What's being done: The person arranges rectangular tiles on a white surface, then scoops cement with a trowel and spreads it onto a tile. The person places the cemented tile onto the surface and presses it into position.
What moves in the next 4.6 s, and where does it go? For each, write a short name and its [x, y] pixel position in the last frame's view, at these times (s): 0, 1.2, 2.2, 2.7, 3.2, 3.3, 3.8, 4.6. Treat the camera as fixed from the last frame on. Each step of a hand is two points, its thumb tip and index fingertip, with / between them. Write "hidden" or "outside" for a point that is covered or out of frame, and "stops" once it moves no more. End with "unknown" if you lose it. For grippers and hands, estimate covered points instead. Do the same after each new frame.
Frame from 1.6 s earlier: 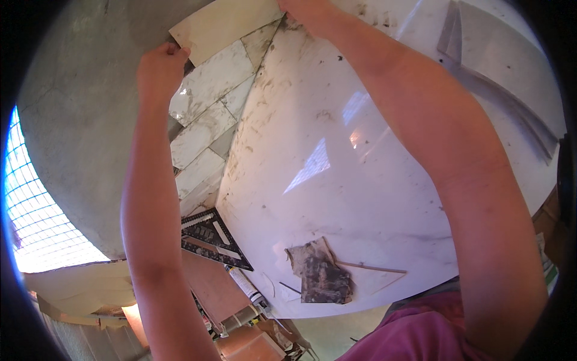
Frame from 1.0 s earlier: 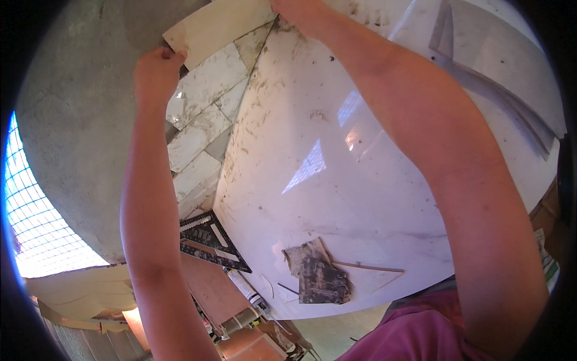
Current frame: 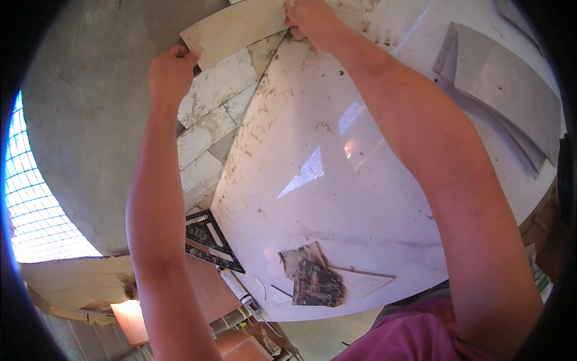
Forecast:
beige rectangular tile: [234, 29] [234, 28] [234, 28] [234, 28] [233, 28] [233, 29] [233, 31] [240, 44]
left hand: [196, 53]/[189, 57] [195, 53]/[189, 58] [194, 54]/[188, 56] [194, 54]/[189, 56] [194, 54]/[188, 56] [194, 54]/[188, 58] [194, 55]/[188, 58] [193, 66]/[187, 67]

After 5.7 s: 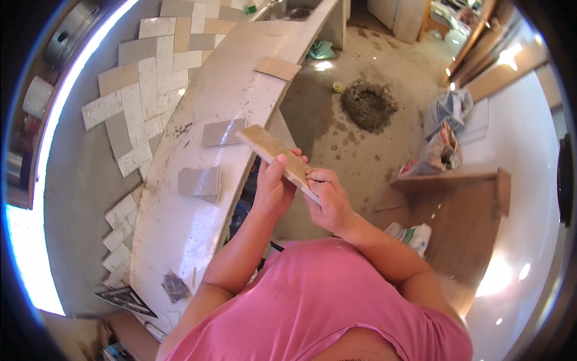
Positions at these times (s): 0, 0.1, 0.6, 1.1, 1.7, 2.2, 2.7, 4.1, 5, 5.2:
beige rectangular tile: [278, 160] [292, 152] [305, 119] [330, 96] [324, 92] [319, 82] [333, 79] stops
small yellow plastic cup: [337, 87] [337, 87] [337, 87] [337, 87] [337, 87] [340, 87] [365, 98] [376, 104] [331, 94] [331, 94]
left hand: [274, 155]/[285, 144] [292, 145]/[294, 139] [303, 107]/[308, 110] [323, 83]/[332, 94] [320, 83]/[324, 93] [316, 72]/[319, 78] [328, 70]/[337, 74] stops
right hand: [298, 199]/[306, 184] [311, 197]/[317, 173] [402, 147]/[404, 144] [406, 116]/[409, 115] [352, 98]/[350, 95] [345, 92]/[344, 92] [374, 107]/[374, 107] [387, 114]/[387, 114] [382, 98]/[382, 95] [400, 113]/[399, 109]

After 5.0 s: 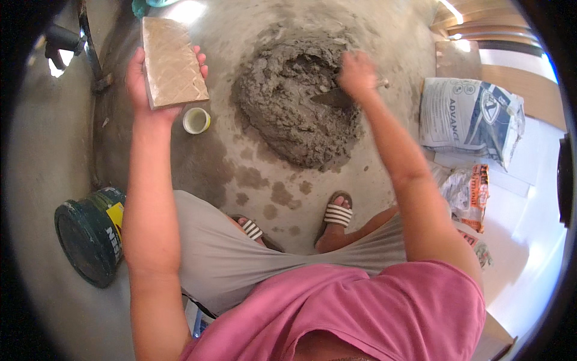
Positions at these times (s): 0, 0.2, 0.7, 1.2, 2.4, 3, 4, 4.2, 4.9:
beige rectangular tile: [173, 64] [178, 62] [191, 54] [196, 61] [201, 62] [190, 69] [203, 61] [203, 58] [215, 54]
pointed trowel with wooden handle: [339, 97] [341, 96] [306, 129] [304, 112] [315, 127] [315, 109] [317, 98] [327, 94] [305, 97]
left hand: [141, 49]/[183, 36] [148, 50]/[192, 35] [164, 37]/[207, 28] [168, 28]/[207, 22] [176, 34]/[222, 32] [168, 40]/[211, 40] [178, 38]/[219, 40] [180, 34]/[218, 35] [195, 27]/[233, 35]
right hand: [346, 68]/[346, 59] [379, 93]/[375, 82] [335, 136]/[342, 136] [335, 111]/[342, 103] [343, 123]/[350, 114] [349, 103]/[356, 95] [348, 100]/[358, 93] [358, 112]/[366, 105] [333, 113]/[334, 105]

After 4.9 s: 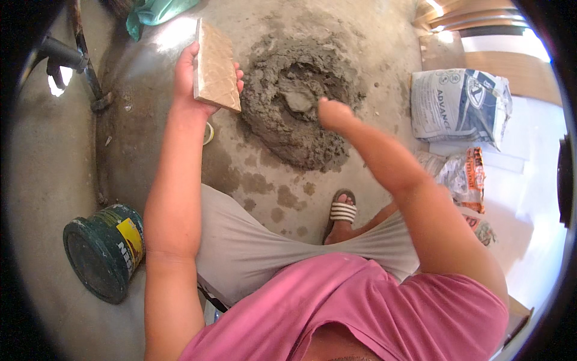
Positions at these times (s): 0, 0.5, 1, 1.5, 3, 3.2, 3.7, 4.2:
beige rectangular tile: [216, 68] [208, 70] [210, 70] [196, 75] [222, 68] stops
pointed trowel with wooden handle: [300, 102] [318, 120] [309, 106] [308, 94] [321, 116] [332, 113] [340, 108] [316, 126]
left hand: [196, 44]/[230, 49] [188, 49]/[219, 53] [189, 48]/[222, 50] [172, 57]/[209, 55] [208, 42]/[239, 49] stops
right hand: [327, 115]/[327, 107] [338, 137]/[347, 135] [320, 156]/[325, 149] [316, 124]/[315, 115] [348, 124]/[357, 118] [353, 125]/[363, 121] [362, 126]/[372, 126] [340, 136]/[351, 131]

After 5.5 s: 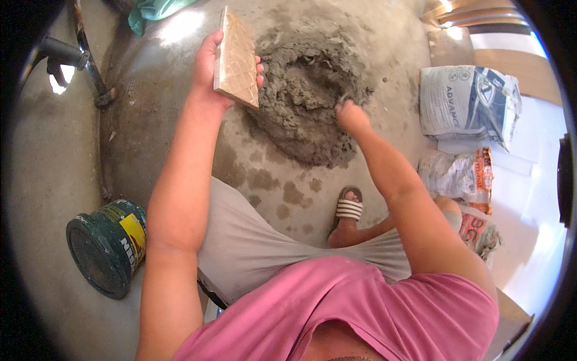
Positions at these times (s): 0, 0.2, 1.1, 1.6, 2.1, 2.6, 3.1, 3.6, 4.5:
pointed trowel with wooden handle: [334, 92] [335, 102] [304, 108] [302, 100] [307, 87] [322, 105] [310, 99] [313, 109] [304, 118]
right hand: [338, 105]/[348, 109] [342, 119]/[353, 122] [312, 122]/[323, 132] [317, 115]/[330, 117] [318, 109]/[328, 110] [327, 125]/[338, 125] [319, 114]/[325, 125] [322, 128]/[332, 132] [315, 137]/[327, 139]

